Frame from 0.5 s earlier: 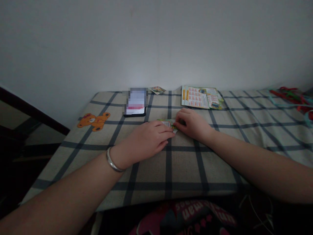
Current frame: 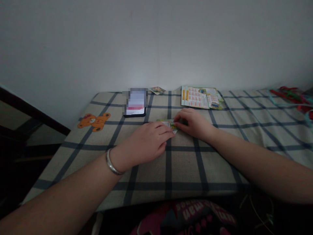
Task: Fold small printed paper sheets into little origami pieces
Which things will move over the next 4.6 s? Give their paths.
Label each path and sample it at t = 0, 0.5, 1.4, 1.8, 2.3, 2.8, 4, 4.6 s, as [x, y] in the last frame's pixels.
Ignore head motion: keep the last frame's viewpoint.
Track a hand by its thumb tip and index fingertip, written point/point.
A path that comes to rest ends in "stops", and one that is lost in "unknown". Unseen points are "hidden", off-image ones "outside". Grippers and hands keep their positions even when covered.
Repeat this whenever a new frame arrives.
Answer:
left hand: [167, 142]/[176, 135] [167, 141]/[174, 135] [168, 142]/[175, 136] [168, 141]/[175, 136] [167, 141]/[175, 137] [166, 142]/[174, 138] [156, 130]/[158, 123] [164, 133]/[170, 127]
right hand: [176, 124]/[176, 124] [181, 134]/[177, 136] [185, 131]/[179, 133] [186, 128]/[181, 131] [189, 125]/[185, 127] [190, 124]/[186, 126] [182, 129]/[182, 125] [180, 126]/[179, 122]

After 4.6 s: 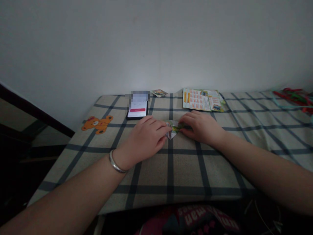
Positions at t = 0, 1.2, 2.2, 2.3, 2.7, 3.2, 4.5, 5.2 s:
small folded printed paper: [173, 129] [170, 128] [170, 138] [170, 138] [169, 139] [170, 136] stops
left hand: [166, 136]/[172, 130] [163, 136]/[168, 130] [161, 132]/[167, 133] [161, 131]/[165, 132] [162, 131]/[165, 133] [165, 137]/[170, 135] [167, 139]/[169, 135] [169, 136]/[166, 137]
right hand: [181, 129]/[180, 125] [182, 131]/[174, 127] [179, 136]/[173, 135] [178, 138]/[173, 136] [179, 141]/[174, 139] [177, 140]/[177, 139] [179, 137]/[178, 136] [175, 134]/[176, 134]

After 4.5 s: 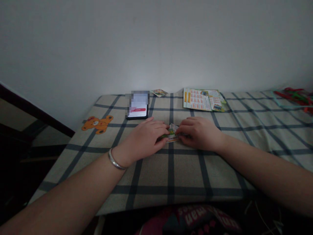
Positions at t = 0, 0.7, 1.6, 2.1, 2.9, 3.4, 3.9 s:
left hand: [167, 139]/[170, 135] [169, 136]/[166, 137] [168, 134]/[166, 135] [168, 133]/[167, 133] [165, 137]/[173, 135] [165, 137]/[173, 135] [168, 138]/[174, 135]
right hand: [180, 137]/[178, 136] [176, 134]/[177, 135] [176, 131]/[179, 132] [175, 131]/[178, 132] [180, 130]/[178, 131] [182, 133]/[173, 134] [181, 135]/[175, 136]

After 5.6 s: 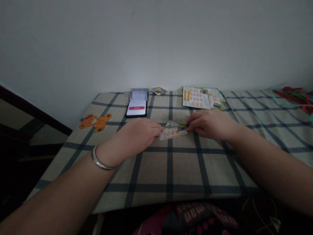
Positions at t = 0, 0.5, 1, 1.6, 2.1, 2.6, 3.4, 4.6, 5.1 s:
left hand: [155, 135]/[161, 137] [155, 135]/[161, 134] [160, 133]/[167, 125] [162, 132]/[168, 122] [161, 130]/[168, 118] [161, 127]/[168, 119] [163, 128]/[164, 129] [162, 130]/[165, 131] [161, 130]/[165, 132]
right hand: [196, 127]/[188, 132] [183, 126]/[179, 126] [181, 130]/[179, 126] [181, 127]/[180, 127] [180, 126]/[180, 126] [180, 126]/[181, 126] [180, 127]/[181, 126] [177, 135]/[176, 133] [179, 132]/[176, 132]

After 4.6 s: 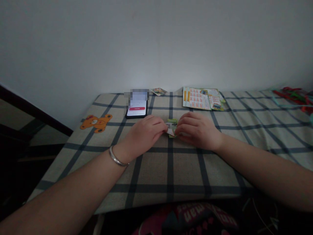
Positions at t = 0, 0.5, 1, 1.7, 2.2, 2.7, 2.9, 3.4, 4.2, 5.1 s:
small folded printed paper: [172, 128] [172, 132] [169, 135] [170, 134] [171, 132] stops
left hand: [163, 131]/[165, 132] [161, 131]/[165, 133] [162, 131]/[165, 133] [164, 135]/[166, 136] [166, 136]/[168, 138] [169, 135]/[168, 136] [168, 134]/[168, 135] [167, 135]/[170, 133] [166, 135]/[172, 133] [166, 138]/[173, 136]

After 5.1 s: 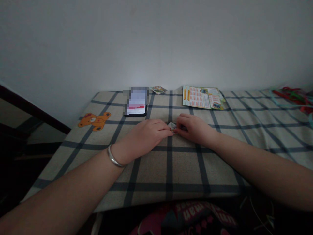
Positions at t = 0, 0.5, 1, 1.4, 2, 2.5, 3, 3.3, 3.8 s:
left hand: [165, 136]/[172, 134] [164, 137]/[173, 135] [161, 135]/[168, 137] [159, 134]/[163, 138] [164, 136]/[170, 134] [165, 137]/[174, 134] [165, 138]/[175, 134] [165, 138]/[173, 135] [162, 137]/[169, 136]
right hand: [176, 129]/[180, 131] [176, 129]/[180, 131] [176, 130]/[180, 131] [176, 130]/[180, 131] [176, 130]/[180, 130] [182, 133]/[176, 135] [184, 135]/[177, 137] [190, 134]/[184, 137] [196, 132]/[191, 136]

